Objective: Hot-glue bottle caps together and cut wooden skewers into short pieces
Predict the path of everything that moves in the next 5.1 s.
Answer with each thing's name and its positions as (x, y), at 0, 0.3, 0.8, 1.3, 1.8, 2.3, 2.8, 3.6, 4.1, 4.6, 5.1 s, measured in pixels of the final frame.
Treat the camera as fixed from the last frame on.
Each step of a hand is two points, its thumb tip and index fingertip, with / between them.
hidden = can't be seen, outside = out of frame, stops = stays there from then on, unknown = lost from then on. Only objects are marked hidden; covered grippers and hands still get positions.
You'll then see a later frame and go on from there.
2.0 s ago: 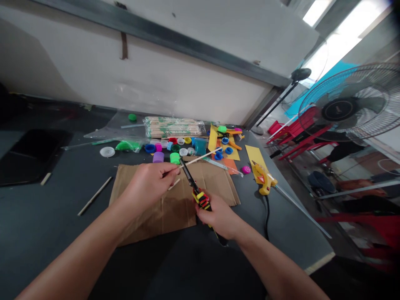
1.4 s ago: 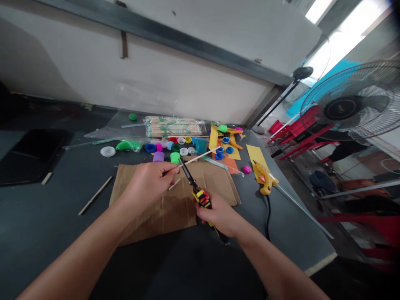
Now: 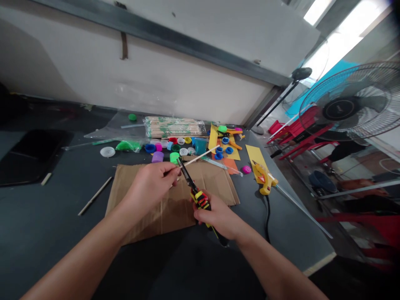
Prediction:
yellow and black wire-cutter pliers: (201, 199) (201, 199) (202, 201) (202, 199) (203, 199) (203, 201) (204, 199) (203, 199) (202, 192) stops
left hand: (179, 169)/(177, 183) (179, 170)/(180, 179) (178, 171)/(180, 179) (179, 170)/(178, 182) (181, 170)/(184, 175) (182, 171)/(184, 175) (179, 171)/(182, 174) (180, 172)/(181, 175) (178, 166)/(179, 176) (178, 167)/(182, 172) (178, 168)/(183, 169)
right hand: (196, 215)/(192, 205) (197, 216)/(194, 206) (199, 218)/(195, 207) (200, 217)/(195, 206) (199, 217)/(194, 204) (200, 219)/(195, 206) (199, 218)/(195, 206) (200, 218)/(194, 205) (198, 209)/(195, 199) stops

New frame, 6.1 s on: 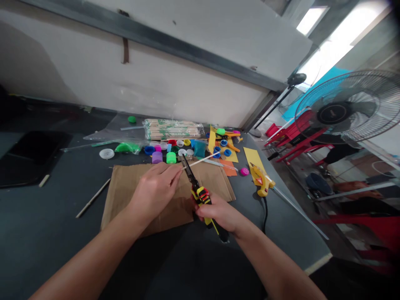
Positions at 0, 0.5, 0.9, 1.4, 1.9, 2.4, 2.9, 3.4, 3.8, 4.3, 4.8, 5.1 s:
yellow and black wire-cutter pliers: (202, 196) (202, 194) (204, 195) (201, 197) (202, 197) (202, 197) (207, 196) (205, 194) (202, 188) (213, 190) (215, 182) (207, 186)
long wooden skewer: (202, 159) (202, 157) (204, 158) (203, 160) (204, 161) (205, 159) (206, 159) (203, 158) (209, 141) hidden hidden hidden
short wooden skewer piece: hidden hidden hidden hidden hidden hidden hidden hidden hidden (180, 168) (171, 174) (162, 173)
left hand: (179, 172)/(183, 171) (181, 168)/(181, 179) (180, 170)/(182, 179) (180, 170)/(181, 180) (182, 172)/(184, 179) (182, 170)/(182, 181) (182, 171)/(184, 178) (181, 172)/(183, 176) (181, 174)/(184, 177) (182, 168)/(183, 171) (177, 168)/(173, 169) (169, 167)/(164, 172)
right hand: (198, 214)/(194, 203) (196, 212)/(195, 203) (198, 212)/(195, 203) (199, 215)/(196, 203) (200, 216)/(196, 204) (198, 214)/(194, 197) (200, 214)/(195, 199) (200, 214)/(196, 200) (198, 204)/(197, 194) (205, 209)/(198, 195) (210, 192)/(217, 172) (203, 196)/(214, 178)

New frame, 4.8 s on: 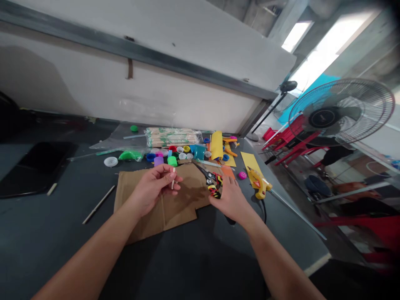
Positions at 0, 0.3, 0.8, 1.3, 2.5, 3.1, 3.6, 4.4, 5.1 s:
yellow and black wire-cutter pliers: (214, 185) (206, 190) (211, 206) stops
long wooden skewer: hidden hidden hidden hidden (193, 160) (185, 171) (189, 165) (189, 164) (188, 170)
short wooden skewer piece: (173, 179) (165, 178) (166, 180) (167, 179) (181, 179) (182, 184) (180, 184) (182, 180) (180, 185)
left hand: (179, 174)/(174, 174) (171, 173)/(167, 178) (172, 174)/(167, 179) (172, 173)/(168, 179) (179, 178)/(179, 178) (174, 184)/(175, 188) (183, 184)/(187, 185) stops
right hand: (211, 196)/(216, 176) (204, 200)/(214, 182) (209, 142)/(211, 140) (205, 140)/(208, 140) (182, 173)/(182, 173) (182, 182)/(181, 181) (180, 178)/(181, 177) (179, 175)/(183, 176) (181, 174)/(183, 175)

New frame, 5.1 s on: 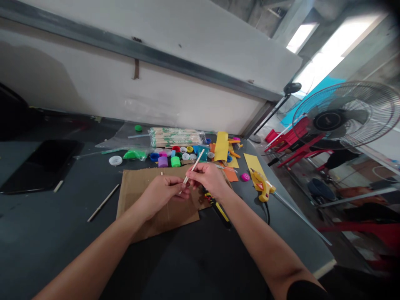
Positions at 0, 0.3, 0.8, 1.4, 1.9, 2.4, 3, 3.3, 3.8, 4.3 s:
yellow and black wire-cutter pliers: (213, 203) (213, 203) (213, 193) (203, 194) (202, 193) (200, 190) stops
long wooden skewer: (193, 170) (192, 170) (187, 164) (183, 156) (184, 158) (187, 161) stops
short wooden skewer piece: (184, 185) (184, 184) (179, 178) (173, 170) (173, 171) hidden hidden hidden hidden hidden
left hand: (188, 186)/(191, 188) (188, 186)/(187, 190) (183, 182)/(183, 185) (176, 175)/(175, 182) (173, 176)/(172, 185) (170, 177)/(173, 183) (170, 176)/(171, 184) (171, 176)/(171, 184) (169, 176)/(171, 180) (176, 174)/(176, 179)
right hand: (185, 174)/(187, 175) (191, 166)/(192, 171) (211, 215)/(215, 181) (201, 209)/(195, 198) (200, 207)/(197, 202) (196, 204)/(192, 198) stops

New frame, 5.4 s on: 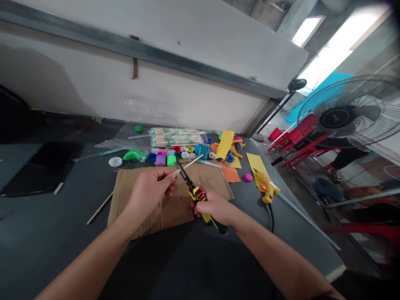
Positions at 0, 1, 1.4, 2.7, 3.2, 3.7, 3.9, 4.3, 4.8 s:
right hand: (197, 210)/(192, 202) (197, 208)/(191, 200) (197, 208)/(194, 203) (197, 212)/(193, 211) (200, 211)/(194, 206) (200, 214)/(193, 209) (200, 215)/(193, 210) (200, 215)/(196, 208) (200, 216)/(197, 209)

